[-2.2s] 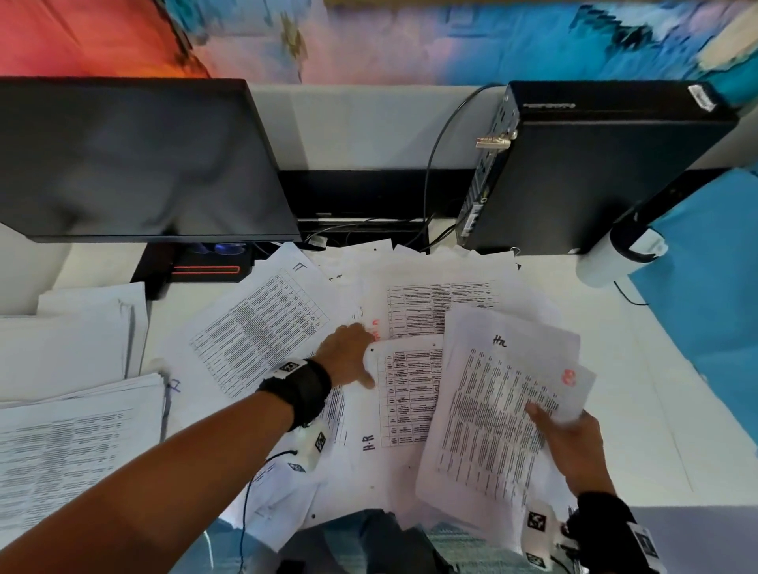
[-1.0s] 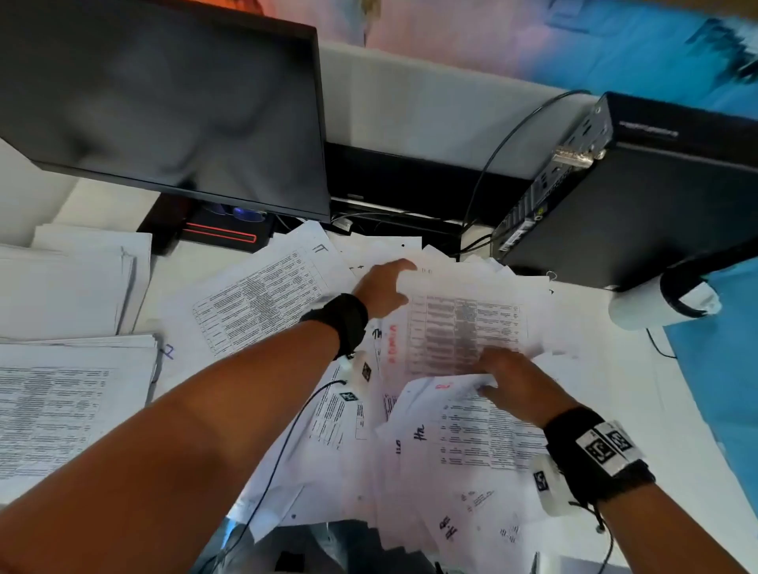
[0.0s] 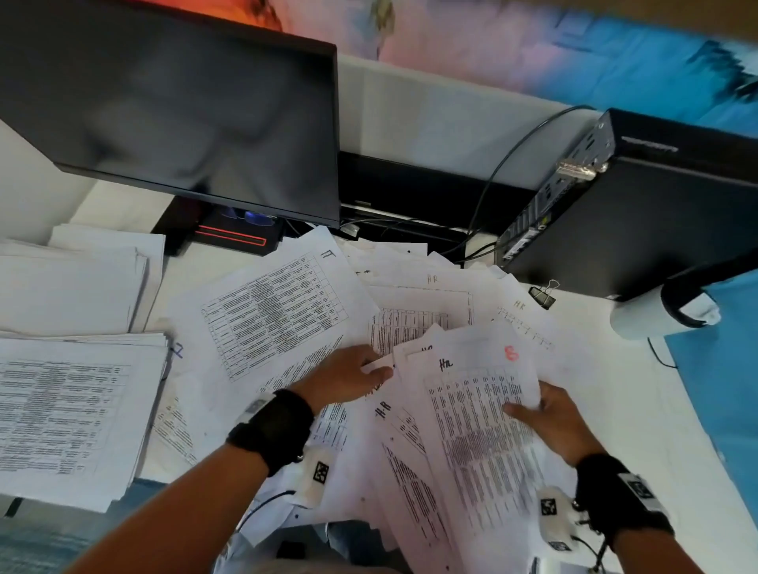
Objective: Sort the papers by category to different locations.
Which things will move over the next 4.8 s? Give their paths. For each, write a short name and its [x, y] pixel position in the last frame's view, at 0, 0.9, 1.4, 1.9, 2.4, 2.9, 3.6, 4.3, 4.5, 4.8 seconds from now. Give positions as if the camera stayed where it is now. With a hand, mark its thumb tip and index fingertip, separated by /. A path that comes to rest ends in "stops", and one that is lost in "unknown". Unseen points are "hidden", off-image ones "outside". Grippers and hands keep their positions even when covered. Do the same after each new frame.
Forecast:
HR papers with red mark: [480, 444] [438, 412] [436, 331] [405, 351] [99, 384] [77, 419] [60, 409] stops
IT-labelled paper bundle: [272, 315] [272, 315] [272, 315] [272, 315] [272, 315] [272, 315] [242, 296] [411, 404] [411, 406] [381, 402]
left hand: [391, 371]/[379, 366] [407, 401]/[397, 384] [414, 337]/[401, 325] [373, 342]/[381, 305] outside outside [14, 462]/outside [284, 369]/[269, 336] [292, 369]/[263, 337] [321, 350]/[296, 326]
right hand: [503, 409]/[501, 391] [467, 372]/[476, 357] [480, 331]/[488, 305] [446, 363]/[457, 354] [329, 350]/[342, 330] [289, 389]/[344, 368] [281, 307]/[304, 318] [454, 364]/[461, 394] [451, 382]/[474, 388] [438, 366]/[436, 378]

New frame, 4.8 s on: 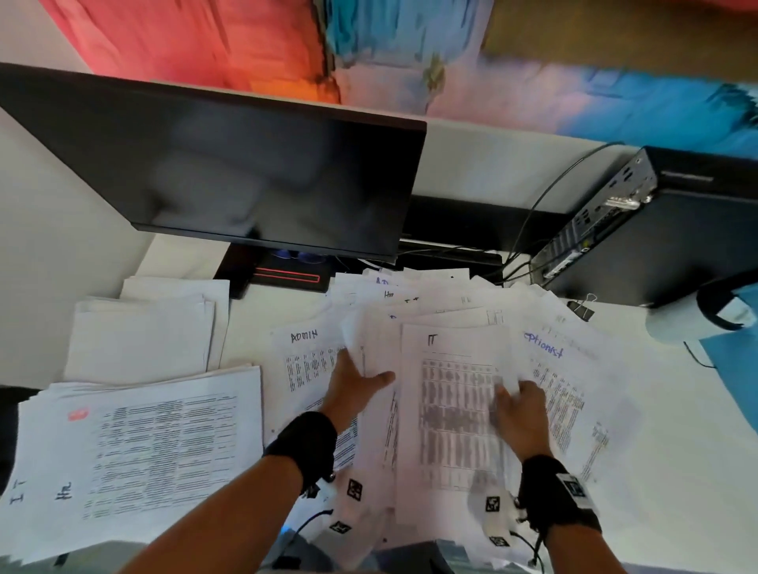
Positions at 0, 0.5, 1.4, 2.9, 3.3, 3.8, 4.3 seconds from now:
IT-labelled paper bundle: [456, 424] [438, 416] [479, 418] [585, 369] [550, 366] [115, 424] [148, 459]
left hand: [391, 378]/[362, 357] [392, 373]/[383, 365] [453, 399]/[452, 383] [528, 337]/[520, 313] [492, 357]/[474, 331] [107, 459]/[118, 470] [146, 509]/[156, 511]
right hand: [501, 384]/[501, 396] [495, 384]/[529, 382] [508, 387]/[518, 372] [607, 389]/[629, 369] [576, 379]/[587, 356] [391, 399]/[416, 376] [386, 411]/[423, 365]

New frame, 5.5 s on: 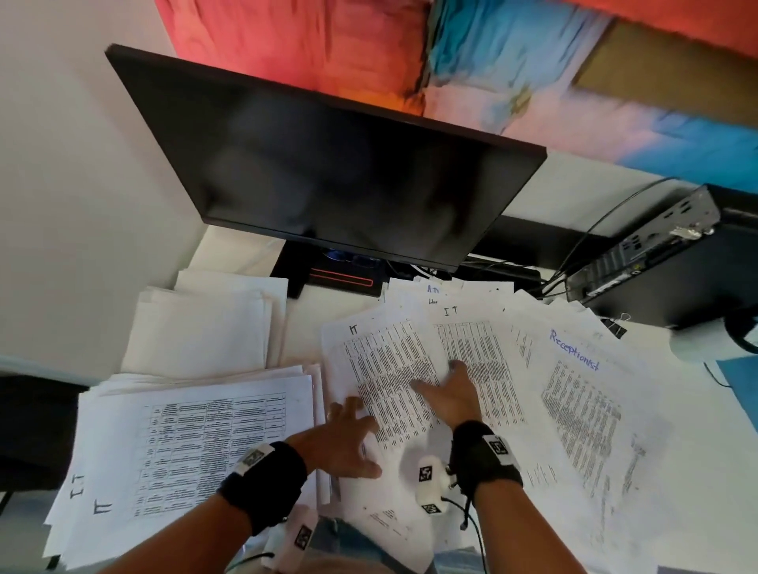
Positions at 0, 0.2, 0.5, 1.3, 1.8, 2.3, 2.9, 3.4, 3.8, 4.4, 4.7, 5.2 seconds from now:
IT-topped mixed paper bundle: [388, 381] [385, 379] [371, 393] [445, 393] [435, 417] [435, 428] [447, 413] [495, 416] [553, 453] [611, 436] [675, 409] [662, 380]
left hand: [378, 472]/[376, 429] [381, 466]/[378, 427] [380, 418]/[378, 398] [415, 387]/[385, 371] [396, 399]/[390, 379] [388, 407]/[387, 409] [419, 386]/[413, 371] [476, 394]/[467, 357] [537, 425]/[536, 403] [588, 425]/[589, 400] [641, 387]/[644, 370] [624, 332]/[648, 304]
right hand: [414, 382]/[442, 368] [399, 385]/[410, 392] [451, 391]/[457, 382] [476, 388]/[494, 367] [477, 412]/[479, 381] [467, 417]/[474, 391] [482, 396]/[507, 380] [543, 409]/[552, 414] [588, 457]/[608, 457] [649, 454]/[650, 468] [689, 409]/[680, 465] [701, 387]/[718, 365]

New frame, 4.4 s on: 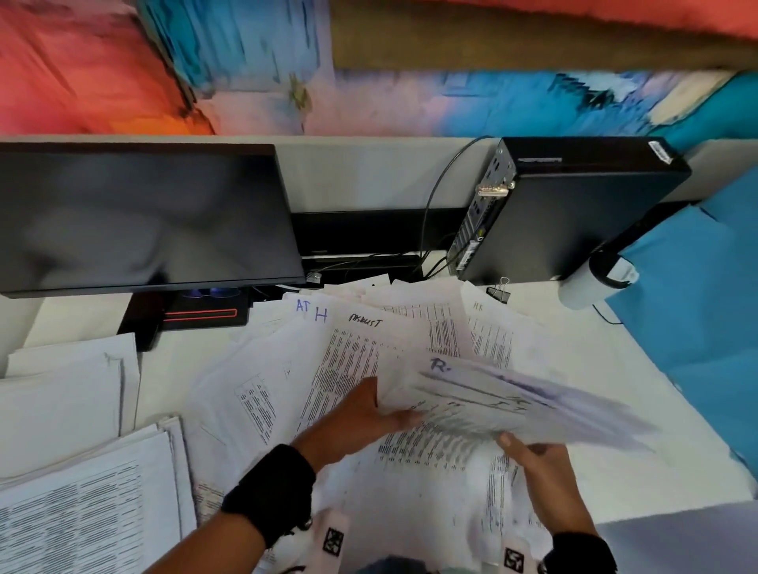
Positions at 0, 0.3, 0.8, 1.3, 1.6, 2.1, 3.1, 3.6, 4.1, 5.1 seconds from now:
IT-topped mixed paper bundle: [456, 420] [461, 391] [372, 391] [382, 386] [441, 410] [377, 424] [418, 452] [450, 452] [478, 452] [420, 463]
sheet labelled Tasklist: [343, 373] [343, 373] [343, 373] [343, 373] [343, 373] [294, 375] hidden hidden hidden hidden
left hand: [421, 417]/[425, 389] [422, 375]/[425, 356] [353, 330]/[344, 300] [366, 360]/[355, 325] [363, 417]/[371, 370] [336, 386]/[323, 406] [314, 401]/[276, 378] [327, 387]/[328, 377] [401, 369]/[381, 359] [413, 344]/[412, 321]
right hand: [492, 429]/[510, 439] [478, 384]/[500, 440] [446, 368]/[471, 337] [419, 377]/[453, 346] [475, 415]/[497, 416] [408, 416]/[429, 414] [451, 461]/[453, 423] unknown

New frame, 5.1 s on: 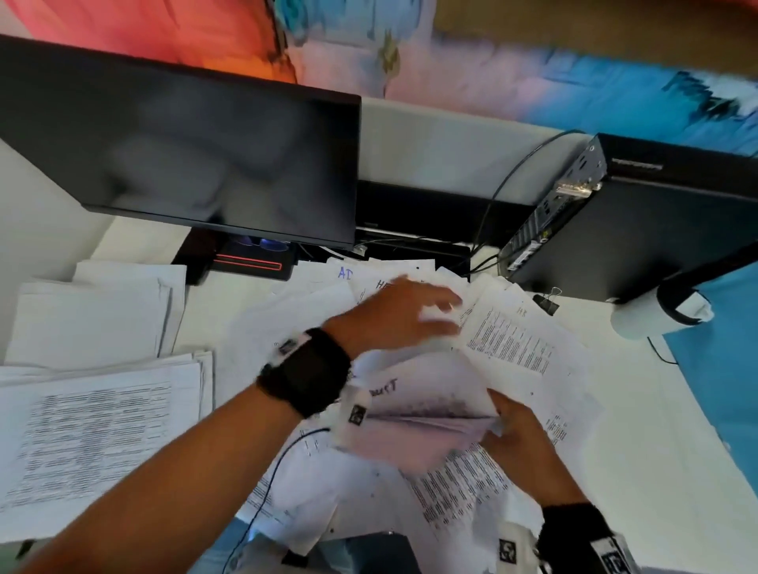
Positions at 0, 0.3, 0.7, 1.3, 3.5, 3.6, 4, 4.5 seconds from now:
IT-topped mixed paper bundle: [438, 450] [475, 416] [451, 338] [375, 334] outside outside outside hidden
sheet labelled ADMIN: [272, 343] [272, 343] [272, 343] [272, 343] hidden [29, 456] [30, 453] [58, 449]
left hand: [455, 331]/[457, 309] [362, 376]/[362, 333] [411, 330]/[409, 290] [360, 321]/[360, 283] [56, 515]/[46, 433] [39, 516]/[50, 405] [7, 473]/[17, 471] [47, 539]/outside
right hand: [463, 430]/[461, 400] [542, 429]/[574, 408] [515, 369]/[535, 360] [415, 369]/[420, 392] unknown

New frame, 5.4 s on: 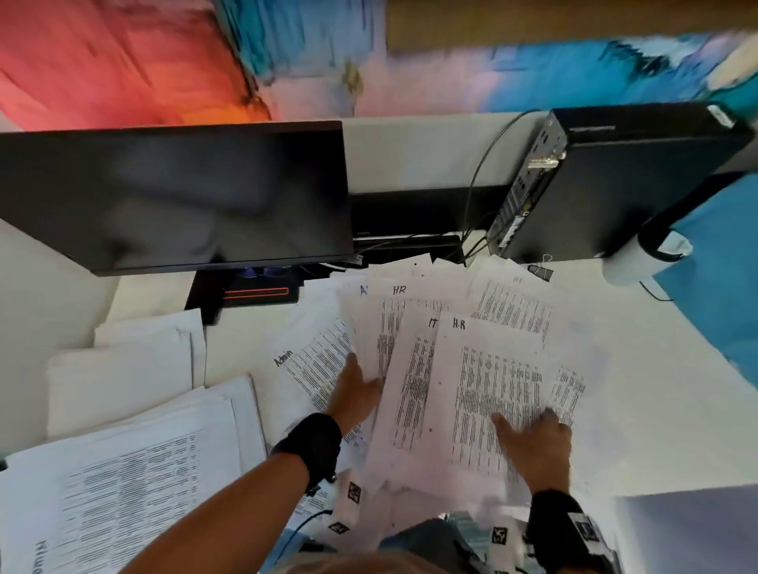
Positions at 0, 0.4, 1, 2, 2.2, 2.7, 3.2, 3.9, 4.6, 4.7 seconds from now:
HR-labelled paper bundle: [491, 408] [462, 402] [470, 414] [485, 424] [518, 427] [445, 413] [411, 425] [412, 424] [423, 423] [422, 422]
sheet labelled Admin: [320, 361] [320, 361] [320, 361] [390, 385] [400, 386] [368, 396] hidden hidden hidden hidden
left hand: [383, 379]/[367, 361] [407, 369]/[408, 385] [412, 382]/[410, 379] [357, 384]/[330, 356] [345, 388]/[339, 369] [343, 362]/[352, 362] [348, 373]/[342, 360] [344, 404]/[341, 385] [355, 397]/[350, 376] [356, 396]/[350, 377]
right hand: [494, 418]/[538, 421] [463, 404]/[499, 406] [502, 385]/[507, 372] [517, 381]/[515, 370] [554, 381]/[561, 384] [471, 367]/[471, 365] [430, 371]/[442, 354] [417, 379]/[415, 363] [436, 374]/[441, 357] [445, 371]/[453, 353]

